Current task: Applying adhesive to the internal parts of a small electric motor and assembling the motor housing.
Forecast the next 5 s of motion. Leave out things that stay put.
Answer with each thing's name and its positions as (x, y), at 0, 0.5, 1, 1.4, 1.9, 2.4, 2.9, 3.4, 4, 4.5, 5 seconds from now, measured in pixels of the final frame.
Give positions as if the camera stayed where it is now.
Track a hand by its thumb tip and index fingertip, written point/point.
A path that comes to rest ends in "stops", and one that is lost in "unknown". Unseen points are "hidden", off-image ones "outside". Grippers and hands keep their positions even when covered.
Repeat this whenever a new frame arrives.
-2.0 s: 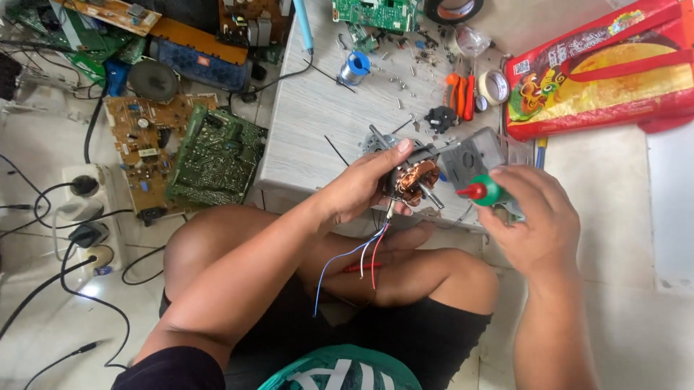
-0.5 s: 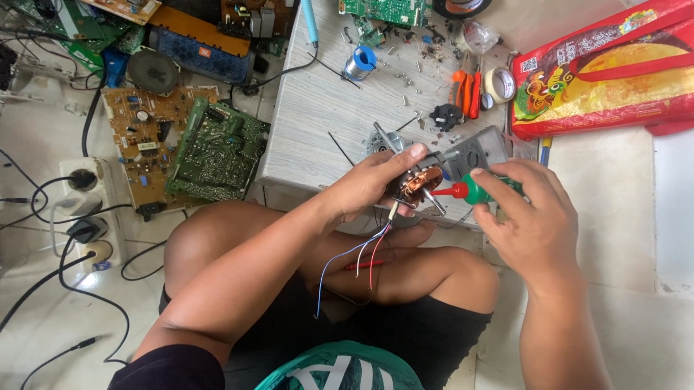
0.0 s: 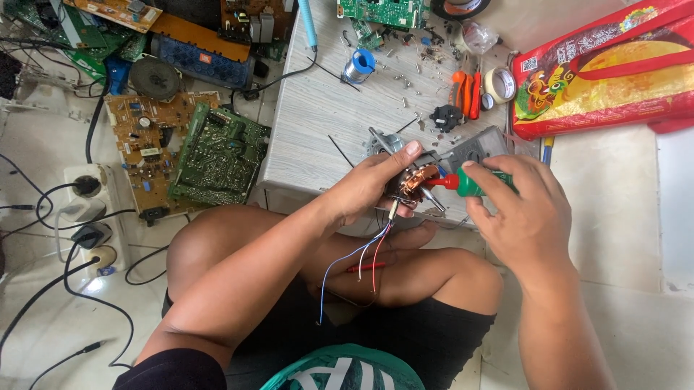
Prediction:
green glue bottle with red nozzle: (475, 182) (471, 182) (465, 149) (401, 95) stops
small electric motor with copper coils and wires: (412, 182) (410, 178) (388, 147) (353, 112) (374, 133) (386, 146) (388, 149) (390, 145) (328, 96) (335, 101) (365, 134)
round silver motor housing cover: (384, 146) (384, 146) (384, 146) (384, 146) (384, 146) (384, 146) (384, 146) (384, 146) (384, 146) (389, 150) (455, 192)
left hand: (417, 141)/(433, 182) (413, 139)/(433, 175) (387, 111)/(389, 140) (345, 77)/(357, 105) (368, 101)/(384, 124) (371, 113)/(402, 133) (365, 134)/(410, 128) (384, 140)/(390, 104) (288, 74)/(335, 75) (296, 76)/(346, 78) (345, 99)/(377, 114)
right hand: (480, 186)/(468, 167) (473, 187)/(465, 166) (449, 158)/(475, 135) (394, 106)/(416, 86) (400, 151)/(394, 137) (432, 187)/(436, 157) (400, 196)/(399, 154) (415, 181)/(409, 163) (393, 164)/(418, 141) (371, 166)/(406, 124) (424, 210)/(494, 164)

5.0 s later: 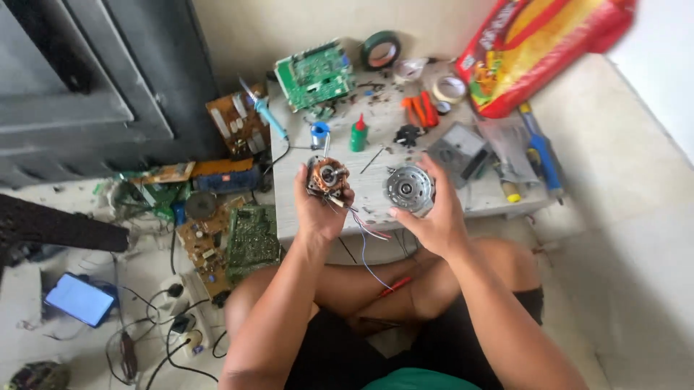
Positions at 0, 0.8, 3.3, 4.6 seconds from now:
small electric motor with copper coils and wires: (327, 179) (336, 178) (353, 188) (382, 195)
round silver motor housing cover: (409, 188) (430, 168) (416, 174) (406, 186)
left hand: (299, 162)/(331, 162) (307, 162)/(341, 160) (362, 206)/(364, 184) (372, 176)/(388, 185)
right hand: (391, 213)/(426, 154) (416, 197)/(448, 150) (409, 179)/(415, 153) (404, 207)/(409, 170)

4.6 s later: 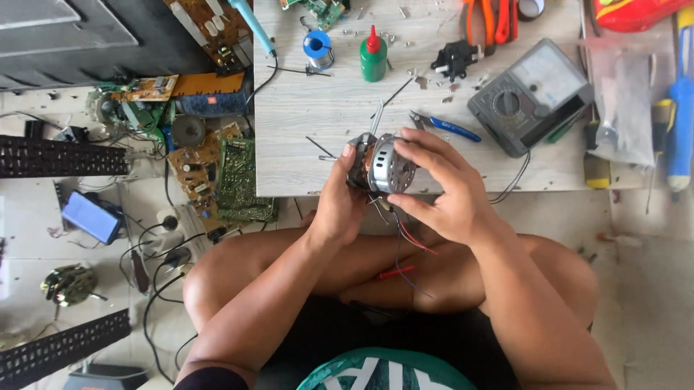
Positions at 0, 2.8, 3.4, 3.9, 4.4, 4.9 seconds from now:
small electric motor with copper coils and wires: (365, 163) (353, 176) (365, 160) (408, 161) (319, 109) (289, 122)
round silver motor housing cover: (391, 165) (399, 168) (382, 168) (354, 154) (326, 141) (298, 128)
left hand: (346, 140)/(383, 143) (330, 184)/(359, 144) (356, 149)/(361, 123) (406, 170)/(428, 164) (306, 92)/(319, 85) (248, 111)/(299, 95)
right hand: (385, 194)/(399, 141) (411, 153)/(418, 111) (372, 194)/(397, 144) (407, 186)/(421, 143) (384, 88)/(384, 75) (414, 141)/(428, 147)

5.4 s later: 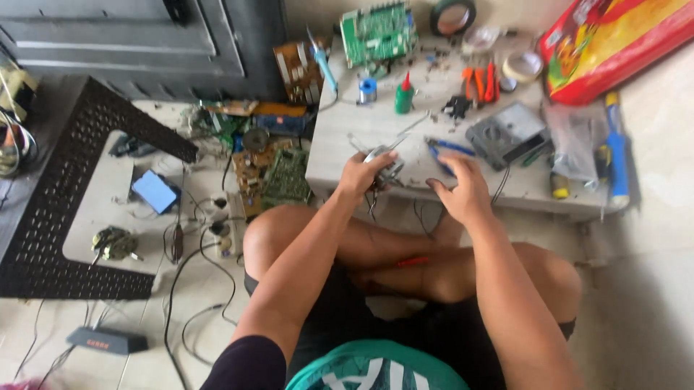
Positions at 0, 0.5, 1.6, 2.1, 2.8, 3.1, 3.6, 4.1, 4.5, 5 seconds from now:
green glue bottle with red nozzle: (404, 96) (404, 96) (404, 96) (416, 79) (510, 36) (507, 42) stops
small electric motor with copper coils and wires: (382, 166) (389, 165) (386, 146) (385, 145) stops
round silver motor housing cover: (389, 170) (395, 174) (395, 154) stops
left hand: (396, 154)/(379, 156) (399, 189)/(377, 159) (387, 172)/(374, 142) (383, 165)/(373, 141) (378, 168)/(371, 142) (378, 170)/(370, 139) (376, 169)/(367, 141) (377, 169)/(370, 139) (379, 171)/(370, 141) (381, 173)/(368, 144)
right hand: (431, 179)/(442, 158) (411, 181)/(404, 148) (431, 126)/(444, 107) (402, 84)/(416, 86) (502, 42)/(534, 18) (448, 69)/(447, 66) (402, 102)/(410, 102) (393, 99)/(393, 95) (446, 80)/(448, 69) (431, 102)/(433, 102)

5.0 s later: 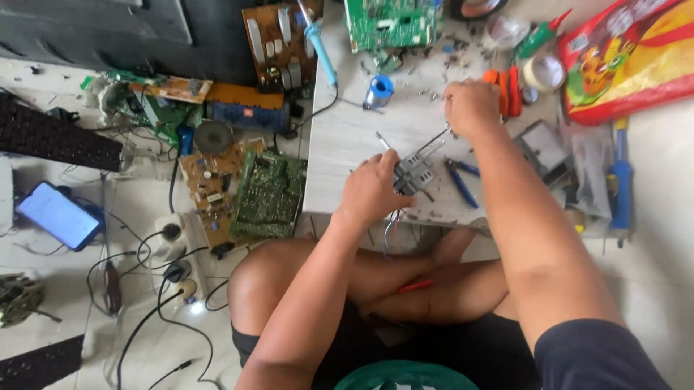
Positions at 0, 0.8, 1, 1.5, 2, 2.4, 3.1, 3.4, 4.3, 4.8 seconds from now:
small electric motor with copper coils and wires: (410, 172) (426, 169) (421, 171) (417, 165) (419, 168) (415, 171) (419, 176) (435, 175) (410, 182) (418, 180)
round silver motor housing cover: (420, 178) (428, 178) (430, 178) (423, 175) (426, 175) (423, 178) (436, 181) (442, 182) (421, 187) (428, 181)
long screwdriver with black and yellow handle: (575, 208) (575, 208) (575, 208) (575, 208) (575, 208) (575, 208) (575, 208) (575, 208) (619, 230) (509, 296)
small silver screw: hidden hidden (471, 175) (436, 173) hidden hidden hidden hidden hidden hidden
left hand: (412, 206)/(394, 167) (414, 177)/(414, 190) (398, 157)/(393, 167) (399, 147)/(394, 151) (393, 160)/(385, 161) (391, 164)/(383, 164) (396, 169)/(387, 167) (406, 171)/(400, 169) (399, 175)/(392, 178) (408, 177)/(404, 177)
right hand: (447, 102)/(447, 100) (441, 184)/(443, 186) (466, 178)/(474, 176) (444, 176)/(442, 174) (419, 188)/(417, 188) (418, 190)/(418, 189) (422, 185)/(427, 188) (442, 190)/(445, 185) (607, 240)/(617, 236) (534, 335)/(540, 316)

